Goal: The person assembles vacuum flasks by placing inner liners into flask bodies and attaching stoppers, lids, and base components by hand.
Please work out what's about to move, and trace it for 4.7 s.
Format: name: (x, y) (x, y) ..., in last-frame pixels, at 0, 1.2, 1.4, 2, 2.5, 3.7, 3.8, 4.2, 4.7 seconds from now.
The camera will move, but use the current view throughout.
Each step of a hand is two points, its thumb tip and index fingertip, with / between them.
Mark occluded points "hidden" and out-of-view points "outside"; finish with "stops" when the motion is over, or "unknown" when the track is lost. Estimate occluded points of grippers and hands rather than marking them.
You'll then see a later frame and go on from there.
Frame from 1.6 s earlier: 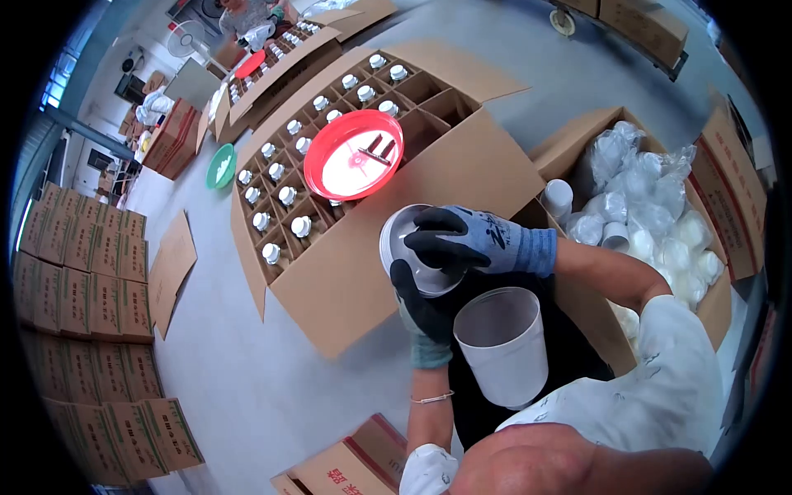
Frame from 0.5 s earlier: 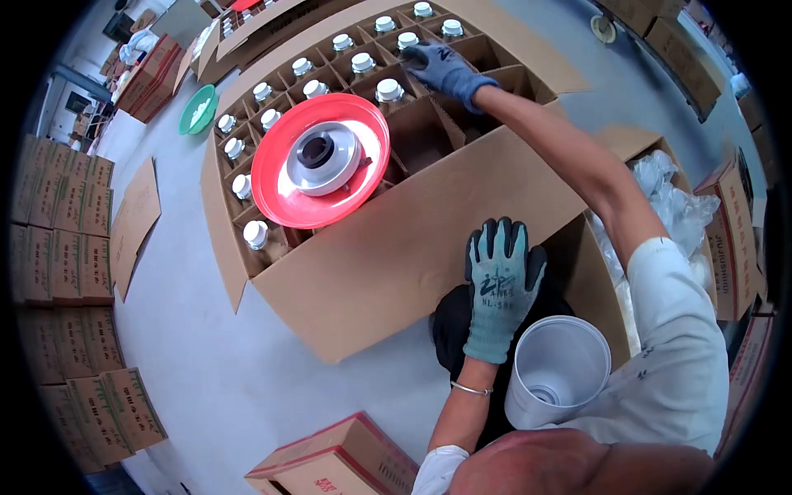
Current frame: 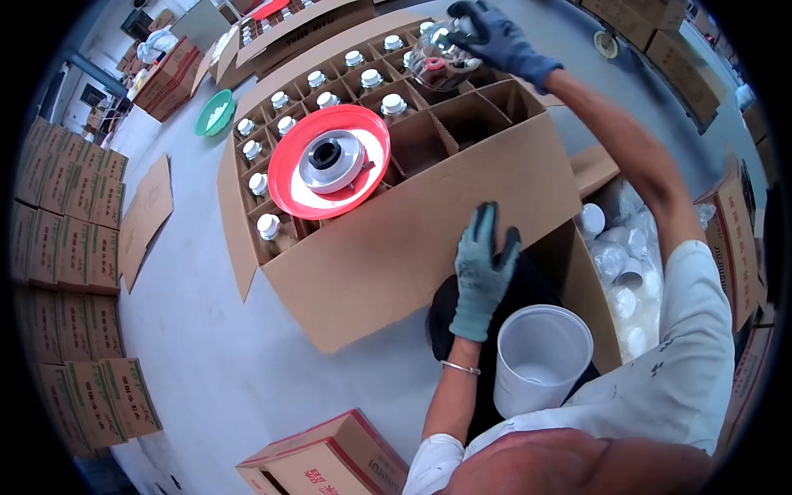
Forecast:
white flask body with handle: (541, 361) (473, 425) (472, 415) (452, 398) (454, 413) (528, 375) stops
round white flask base with black center: (330, 160) (330, 160) (330, 160) (330, 160) (330, 160) (323, 162) (326, 163) (536, 283) (551, 316)
silver glass liner with white stopper: (443, 57) (526, 392) (518, 378) (485, 375) (484, 411) (531, 365) stops
left hand: (516, 237)/(490, 205) (439, 435)/(427, 415) (438, 428)/(420, 406) (442, 402)/(424, 381) (426, 431)/(416, 414) (539, 361)/(533, 323) (504, 327)/(479, 287) (563, 331)/(568, 289) (569, 382)/(571, 305)
right hand: (454, 38)/(452, 8) (571, 450)/(566, 420) (561, 448)/(559, 412) (544, 460)/(560, 414) (568, 487)/(590, 455) (321, 166)/(302, 154) (345, 177)/(307, 163) (557, 274)/(513, 258) (548, 328)/(568, 286)

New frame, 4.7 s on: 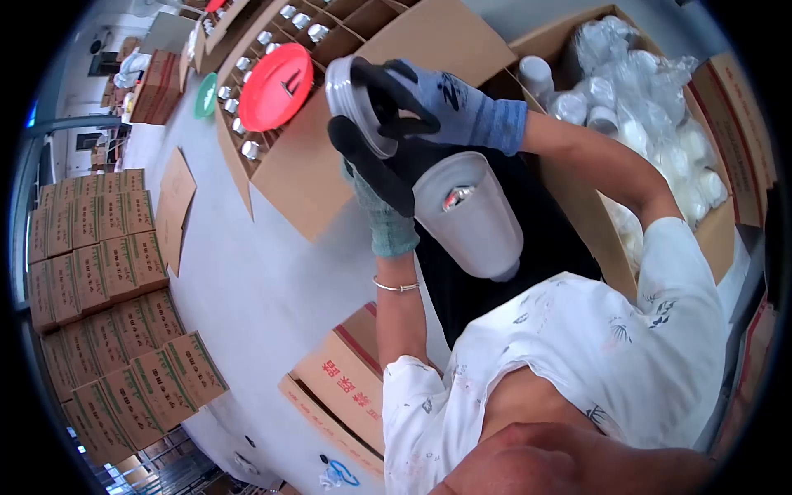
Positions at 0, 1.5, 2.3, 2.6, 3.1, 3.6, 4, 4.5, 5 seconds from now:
white flask body with handle: (470, 217) (511, 250) (515, 189) (509, 193) (509, 164) (461, 201) (467, 218) (498, 205) (513, 222)
round white flask base with black center: (361, 106) (541, 220) (567, 163) (560, 157) (560, 132) (498, 148) (527, 182) (549, 191) (551, 164)
left hand: (330, 130)/(370, 91) (464, 225)/(466, 216) (473, 194)/(480, 168) (459, 177)/(463, 161) (456, 165)/(466, 136) (394, 177)/(408, 168) (409, 181)/(424, 180) (463, 208)/(479, 178) (484, 241)/(488, 175)
right hand: (391, 126)/(360, 79) (549, 213)/(545, 188) (538, 168)/(528, 116) (535, 148)/(520, 118) (543, 121)/(516, 98) (526, 156)/(496, 130) (536, 199)/(523, 176) (543, 196)/(530, 183) (566, 180)/(557, 172)

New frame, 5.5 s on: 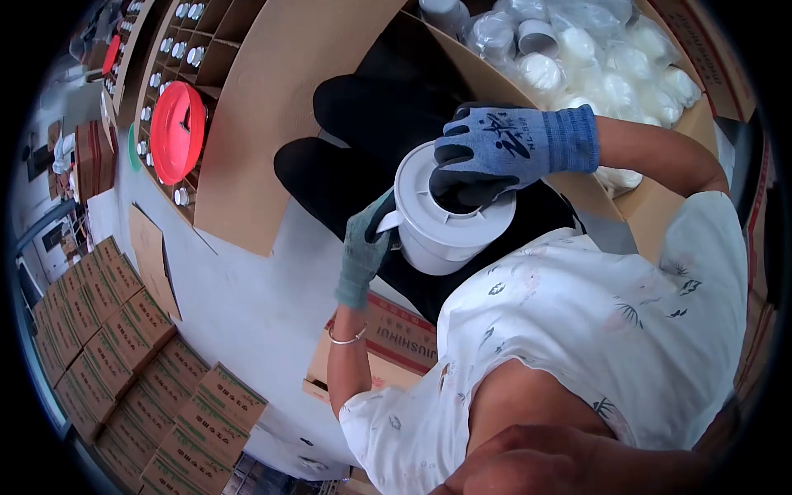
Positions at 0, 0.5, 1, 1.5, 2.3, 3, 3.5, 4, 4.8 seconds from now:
white flask body with handle: (445, 225) (463, 224) (356, 161) (302, 131) (329, 262) (430, 218) stops
round white flask base with black center: (454, 192) (472, 190) (254, 169) (218, 190) (282, 350) hidden hidden hidden hidden
white cup lid: (536, 37) (536, 37) (536, 37) (387, 71) (394, 165) (355, 167) stops
clear plastic bag: hidden hidden hidden outside outside outside outside (154, 77) (359, 173)
left hand: (393, 225)/(394, 191) (428, 257)/(407, 211) (352, 219)/(346, 200) (369, 174)/(349, 158) (285, 223)/(254, 192) (304, 239)/(273, 219) (328, 58)/(273, 21) (233, 69)/(233, 58) (401, 283)/(383, 265)
right hand: (471, 197)/(448, 184) (469, 201)/(492, 185) (544, 37)/(547, 17) (441, 136)/(412, 78) (399, 154)/(374, 180) outside unknown

